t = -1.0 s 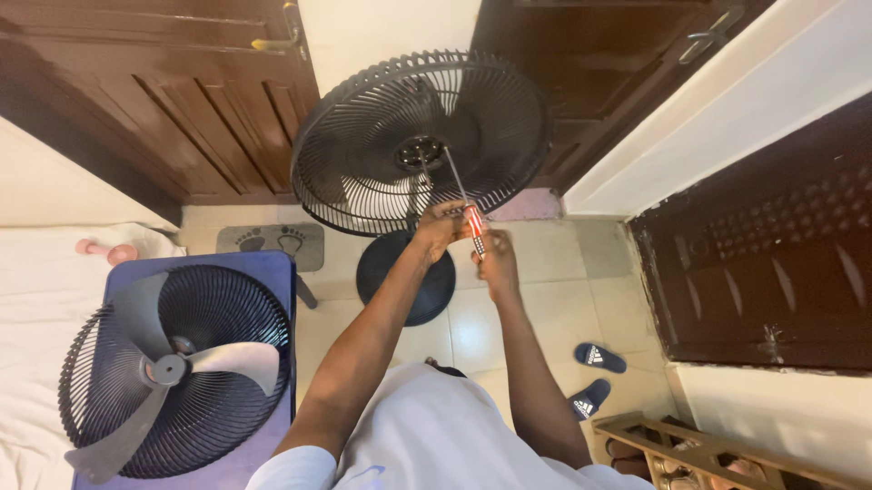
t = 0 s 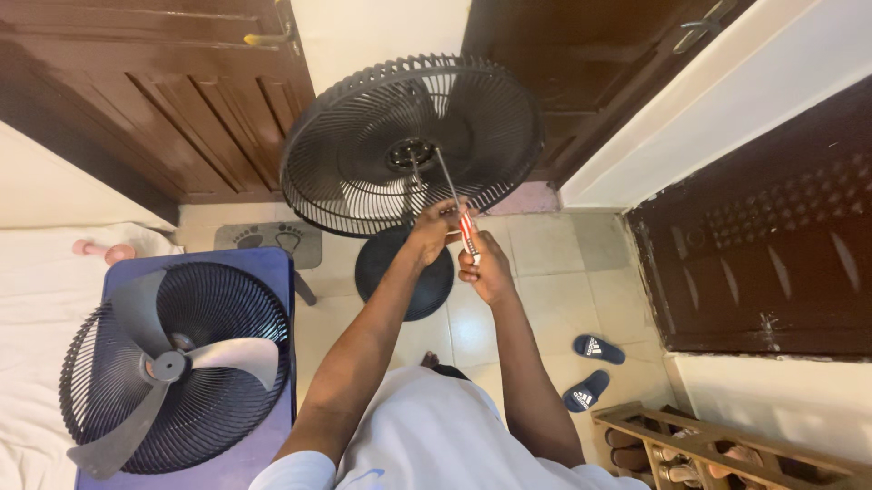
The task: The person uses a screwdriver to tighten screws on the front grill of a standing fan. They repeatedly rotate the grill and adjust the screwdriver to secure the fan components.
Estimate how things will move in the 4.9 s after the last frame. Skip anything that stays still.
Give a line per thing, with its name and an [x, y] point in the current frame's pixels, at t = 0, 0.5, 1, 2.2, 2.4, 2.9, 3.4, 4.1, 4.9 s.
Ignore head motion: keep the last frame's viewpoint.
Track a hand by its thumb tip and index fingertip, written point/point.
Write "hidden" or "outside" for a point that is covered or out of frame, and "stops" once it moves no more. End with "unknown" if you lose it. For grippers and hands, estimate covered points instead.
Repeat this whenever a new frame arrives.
screwdriver with red and white handle: [461, 212] [455, 210] [461, 205] [461, 240] [457, 259] [387, 317] outside outside outside
left hand: [464, 211]/[467, 201] [460, 207]/[460, 202] [459, 217]/[457, 201] [458, 233]/[463, 229] [451, 253]/[455, 254] [330, 302]/[344, 296] outside outside outside
right hand: [475, 228]/[472, 242] [468, 223]/[454, 237] [458, 225]/[460, 239] [455, 261]/[454, 252] [449, 288]/[447, 274] [393, 330]/[404, 327] outside outside outside

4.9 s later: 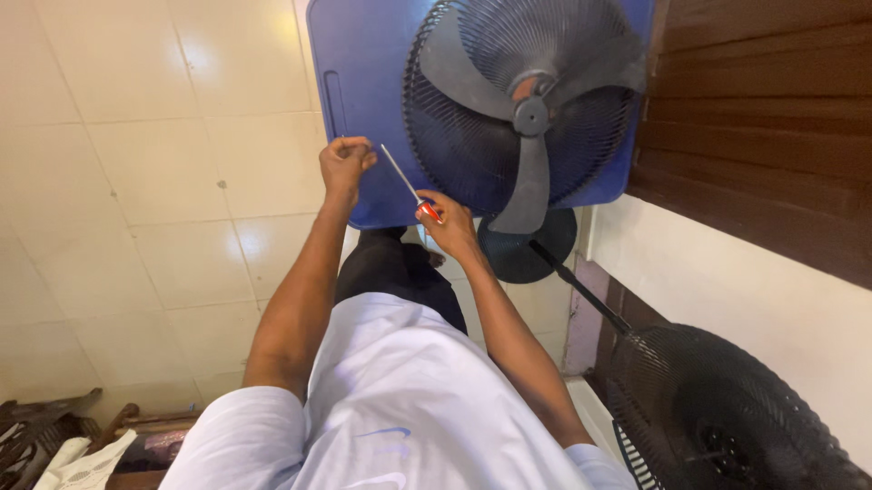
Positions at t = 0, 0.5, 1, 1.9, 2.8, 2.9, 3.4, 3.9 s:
screwdriver with red and white handle: [416, 195] [465, 221] [566, 240] [757, 322] [808, 290] [815, 286] [821, 288] [826, 293]
black rear grill of standing fan: [725, 433] [725, 433] [725, 433] [725, 433] [725, 433] [725, 433] outside outside
small metal screw: [371, 147] [439, 142] [566, 137] outside outside outside outside outside
left hand: [364, 144]/[364, 141] [430, 144]/[438, 133] [559, 140]/[567, 125] outside outside outside outside outside
right hand: [420, 216]/[422, 195] [466, 248]/[472, 220] [559, 270]/[572, 238] [722, 343]/[737, 323] [790, 297]/[783, 282] [804, 293]/[792, 277] [817, 296]/[799, 280] [822, 300]/[803, 282]

